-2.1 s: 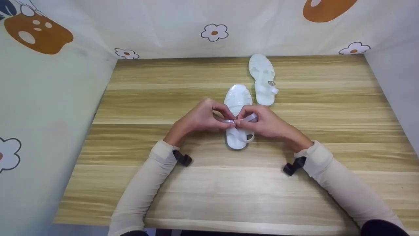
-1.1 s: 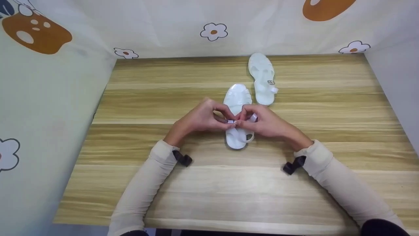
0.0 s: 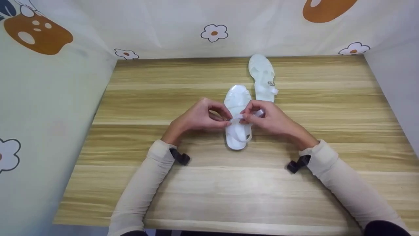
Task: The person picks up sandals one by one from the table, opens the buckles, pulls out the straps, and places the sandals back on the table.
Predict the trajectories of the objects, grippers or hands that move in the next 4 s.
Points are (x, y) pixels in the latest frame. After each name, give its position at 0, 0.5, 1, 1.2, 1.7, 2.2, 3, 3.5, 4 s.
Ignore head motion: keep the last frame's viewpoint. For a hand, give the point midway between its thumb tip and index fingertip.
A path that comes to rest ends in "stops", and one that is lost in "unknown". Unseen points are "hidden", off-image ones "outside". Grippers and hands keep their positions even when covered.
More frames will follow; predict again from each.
white sandal: (237, 117) (237, 117) (237, 117) (236, 117) (237, 117) (236, 108) (236, 90) (231, 85) (227, 79)
left hand: (227, 124) (226, 121) (223, 120) (223, 119) (223, 115) (223, 106) (223, 93) (218, 89) (215, 79)
right hand: (241, 119) (245, 108) (255, 113) (250, 119) (245, 120) (244, 111) (237, 93) (234, 88) (232, 79)

